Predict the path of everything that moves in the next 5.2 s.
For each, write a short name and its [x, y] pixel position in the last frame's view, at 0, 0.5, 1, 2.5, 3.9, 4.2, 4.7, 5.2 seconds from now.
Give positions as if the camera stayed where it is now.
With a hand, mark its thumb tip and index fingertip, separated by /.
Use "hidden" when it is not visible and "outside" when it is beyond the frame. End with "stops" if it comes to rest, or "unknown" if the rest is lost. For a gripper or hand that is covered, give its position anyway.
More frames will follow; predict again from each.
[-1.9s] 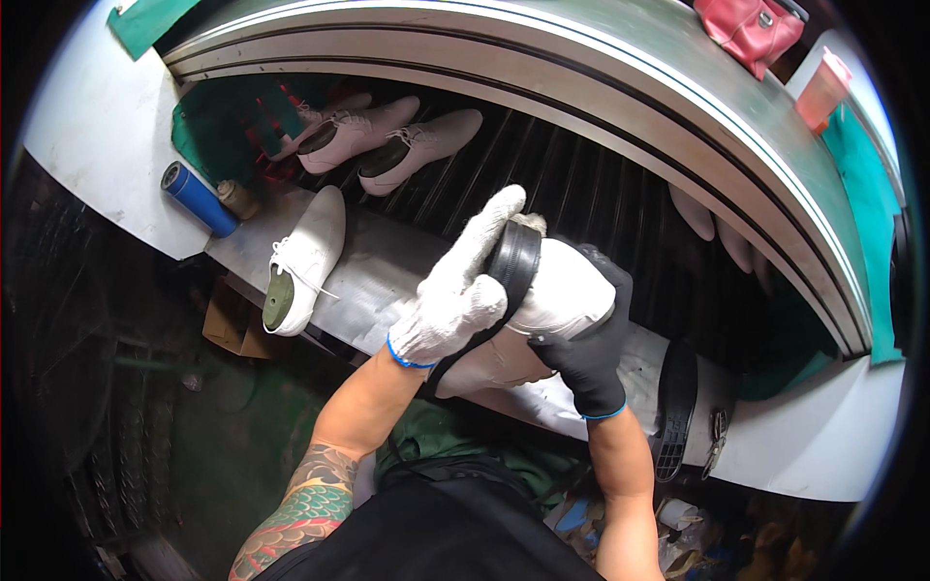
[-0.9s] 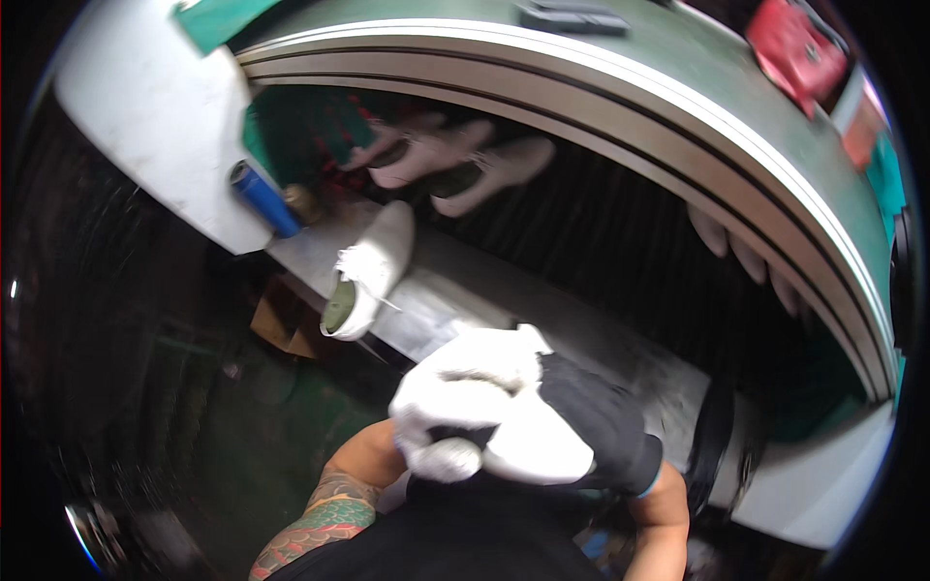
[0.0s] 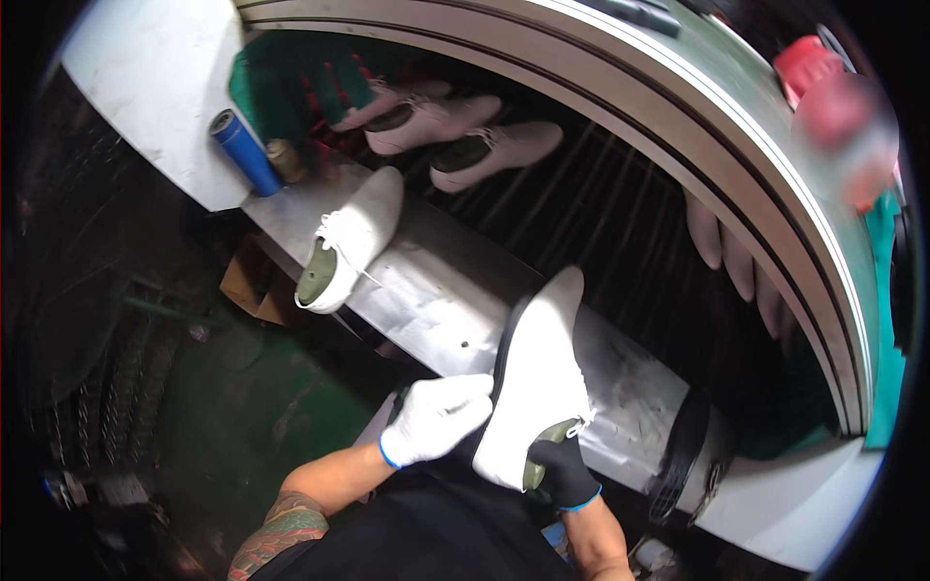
white lace-up shoe: [538, 381] [517, 387] [522, 360] [576, 378] hidden [728, 268] stops
black rubber sole: [506, 356] [518, 295] hidden [532, 375] hidden hidden hidden hidden
white lace-up shoe: [494, 154] [494, 154] [494, 154] [494, 154] [494, 154] [523, 152] [498, 221] [472, 331]
black rubber sole: hidden hidden hidden hidden hidden [564, 351] [539, 328] [534, 300]
left hand: [483, 402]/[487, 379] [525, 369]/[552, 279] [488, 453]/[478, 346] [496, 394]/[511, 355] [485, 332]/[492, 308] [485, 196]/[484, 155] [427, 300]/[467, 273] [419, 428]/[433, 361]
right hand: [530, 447]/[528, 415] [500, 445]/[522, 406] [498, 473]/[531, 406] [598, 453]/[590, 391] [630, 222]/[636, 198] [571, 402]/[578, 360] [579, 285]/[582, 263] [573, 304]/[585, 271]

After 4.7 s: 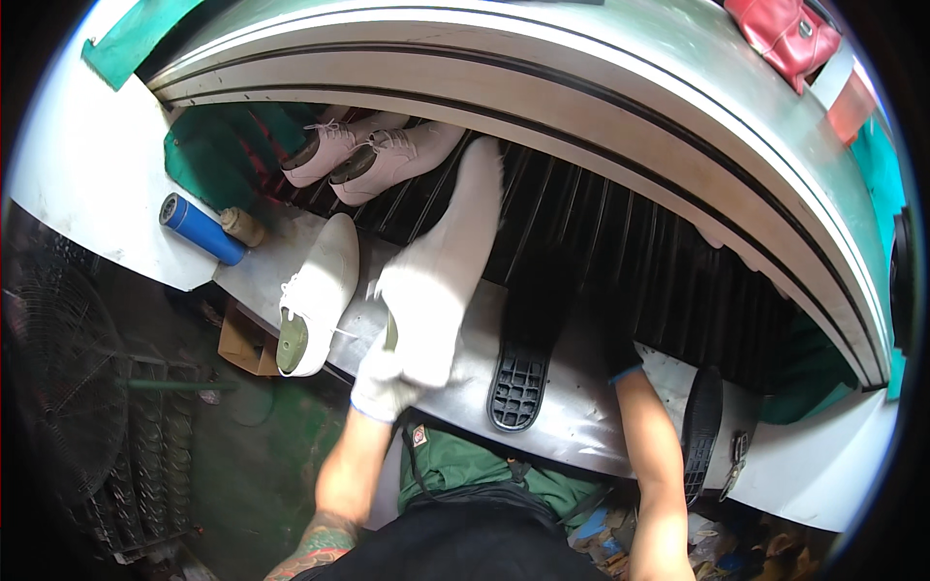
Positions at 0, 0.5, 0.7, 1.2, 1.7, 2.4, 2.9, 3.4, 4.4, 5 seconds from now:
white lace-up shoe: [443, 269] [441, 386] [466, 403] [538, 432] [531, 440] [486, 412] [499, 420] [515, 422] [491, 463] [519, 415]
black rubber sole: [527, 346] [516, 320] [551, 339] [576, 357] [569, 365] [511, 365] [517, 364] [470, 379] [464, 342] [481, 351]
left hand: [400, 353]/[438, 311] [421, 476]/[424, 405] [447, 475]/[422, 414] [472, 466]/[463, 418] [465, 464]/[460, 421] [436, 488]/[435, 417] [457, 504]/[445, 413] [437, 464]/[440, 438] [467, 416]/[454, 339] [439, 429]/[400, 369]
right hand: [561, 293]/[561, 268] [558, 315]/[564, 278] [564, 374]/[583, 292] [566, 454]/[589, 332] [563, 456]/[571, 333] [486, 451]/[514, 317] [504, 445]/[521, 354] [486, 432]/[520, 360] [464, 490]/[500, 382] [608, 367]/[586, 350]

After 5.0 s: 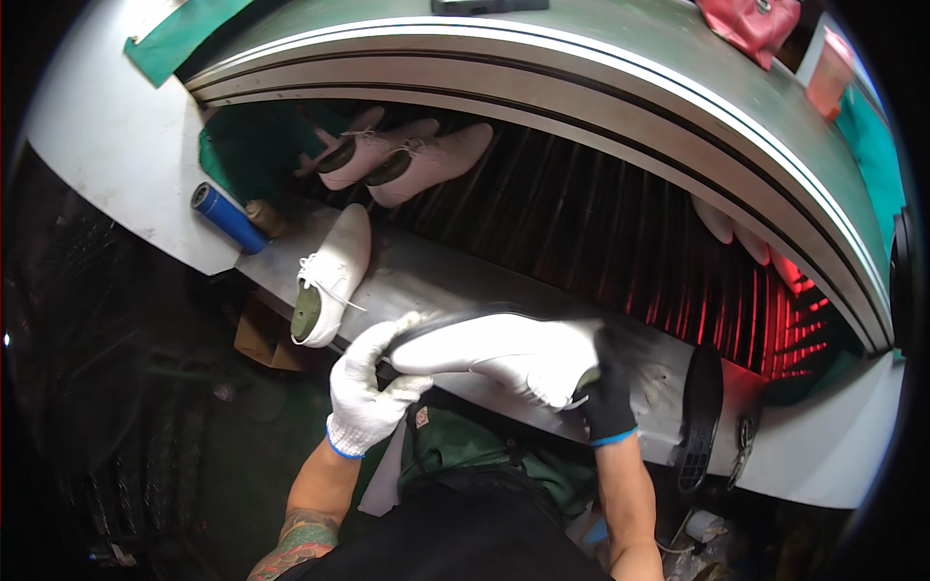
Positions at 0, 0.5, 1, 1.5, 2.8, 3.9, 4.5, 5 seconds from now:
white lace-up shoe: [501, 356] [527, 331] [548, 328] [523, 373] [494, 363] [596, 228] [595, 151] [603, 166]
black rubber sole: [472, 314] [478, 310] [475, 293] [463, 351] hidden hidden hidden hidden
left hand: [432, 380]/[397, 319] [469, 377]/[459, 243] [434, 292]/[466, 207] [473, 431]/[482, 289] [435, 367]/[453, 294] [451, 356]/[452, 334] stops
right hand: [596, 336]/[576, 323] [509, 366]/[544, 256] [540, 345]/[595, 257] [493, 417]/[523, 341] [508, 436]/[521, 379] [599, 251]/[629, 195] [529, 161]/[534, 121] [553, 173]/[552, 139]

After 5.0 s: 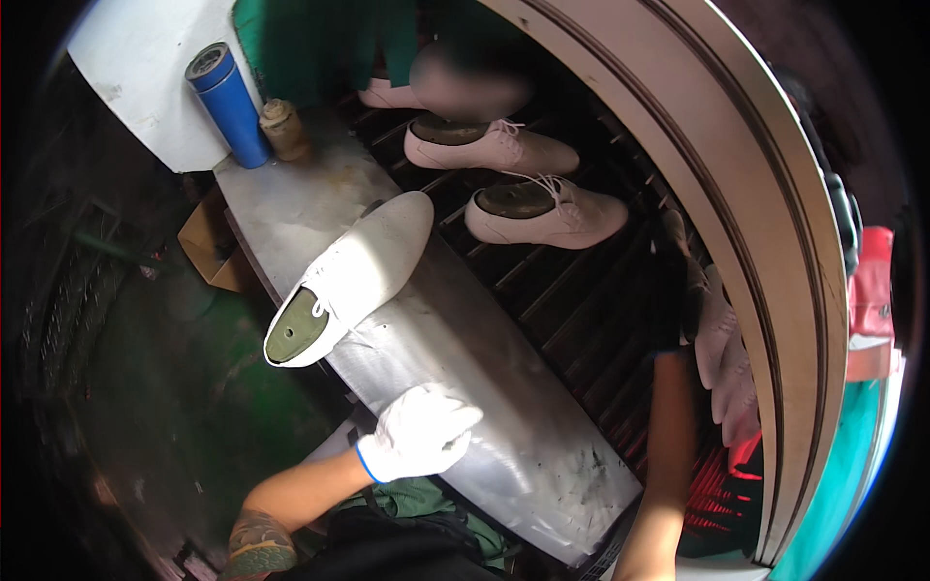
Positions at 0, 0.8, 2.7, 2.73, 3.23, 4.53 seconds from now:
white lace-up shoe: [684, 301] [689, 345] stops
white lace-up shoe: [545, 214] [577, 243] [549, 538] [552, 539] [544, 542] [517, 495]
black rubber sole: hidden [549, 424] [620, 499] [622, 499] [616, 500] [547, 447]
left hand: [461, 429]/[472, 415] [528, 274]/[536, 220] [441, 506]/[448, 477] [443, 508]/[449, 479] [435, 517]/[442, 481] [421, 547]/[425, 466]
right hand: [638, 276]/[658, 243] [582, 427]/[598, 409] [573, 552]/[640, 494] [573, 553]/[640, 494] [572, 559]/[628, 482] [505, 529]/[554, 457]

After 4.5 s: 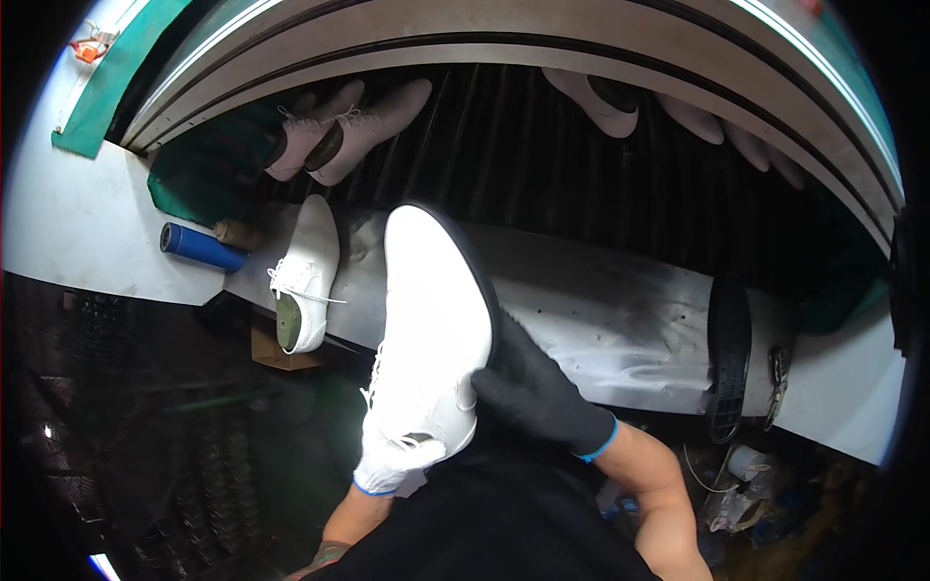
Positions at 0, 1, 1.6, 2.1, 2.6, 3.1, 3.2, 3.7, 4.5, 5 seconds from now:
white lace-up shoe: [432, 331] [488, 380] [444, 386] [529, 308] [474, 312] [490, 310] [486, 314] [461, 386] [450, 362] [491, 343]
black rubber sole: [480, 283] [469, 346] [427, 312] [493, 285] [405, 307] [405, 293] [411, 297] [394, 366] [410, 372] [443, 322]
left hand: [443, 446]/[406, 365] [475, 391]/[455, 319] [464, 363]/[388, 260] [451, 367]/[409, 309] [420, 401]/[391, 205] [350, 343]/[384, 180] [352, 357]/[395, 178] [412, 477]/[396, 285] [418, 458]/[379, 390] [445, 395]/[438, 354]
right hand: [469, 380]/[490, 287] [493, 391]/[475, 327] [460, 416]/[477, 309] [633, 248]/[614, 233] [479, 377]/[457, 228] [502, 354]/[493, 209] [492, 359]/[488, 214] [473, 429]/[452, 324] [480, 408]/[481, 349] [502, 417]/[494, 371]

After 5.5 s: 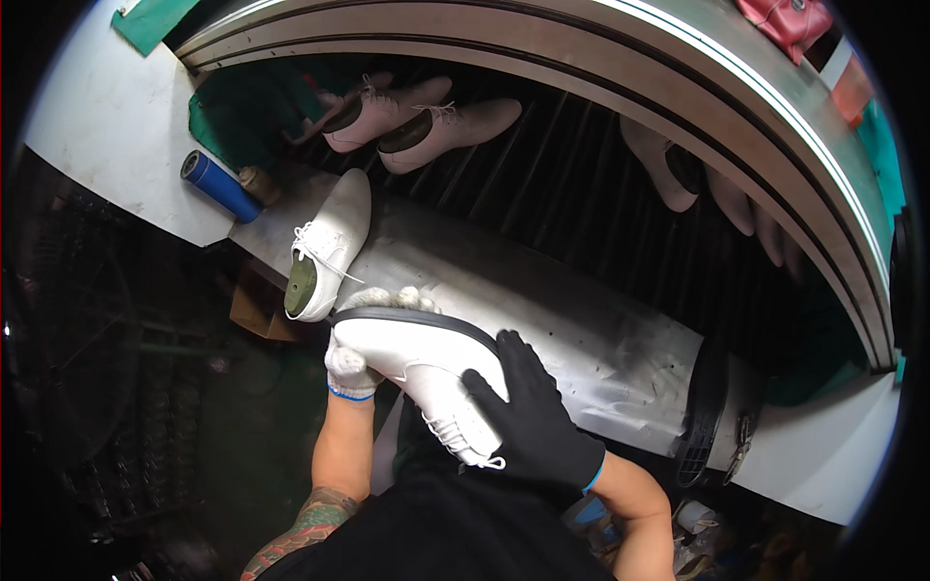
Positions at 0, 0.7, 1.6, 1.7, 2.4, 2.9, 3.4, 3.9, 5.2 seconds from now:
white lace-up shoe: [429, 375] [495, 344] [598, 263] [586, 197] [630, 150] stops
black rubber sole: [429, 320] [452, 263] [555, 276] hidden hidden hidden hidden hidden hidden
white lace-up shoe: [448, 134] [448, 134] [448, 134] [448, 134] [448, 134] [448, 134] [458, 132] [485, 139] [460, 310]
black rubber sole: hidden hidden hidden hidden hidden hidden [560, 301] [564, 281] [553, 267]
left hand: [351, 368]/[379, 292] [438, 319]/[431, 231] [455, 330]/[458, 317] [461, 330]/[464, 316] [472, 331]/[469, 316] [484, 332]/[478, 307] [440, 166]/[403, 141] [458, 185]/[442, 145] [398, 362]/[482, 338]
right hand: [475, 439]/[468, 372] [520, 439]/[530, 345] [610, 323]/[595, 269] [613, 249]/[611, 203] [527, 103]/[537, 70] [560, 158]/[566, 112] [596, 340]/[583, 324] [581, 246]/[575, 227] [571, 269]/[577, 241]

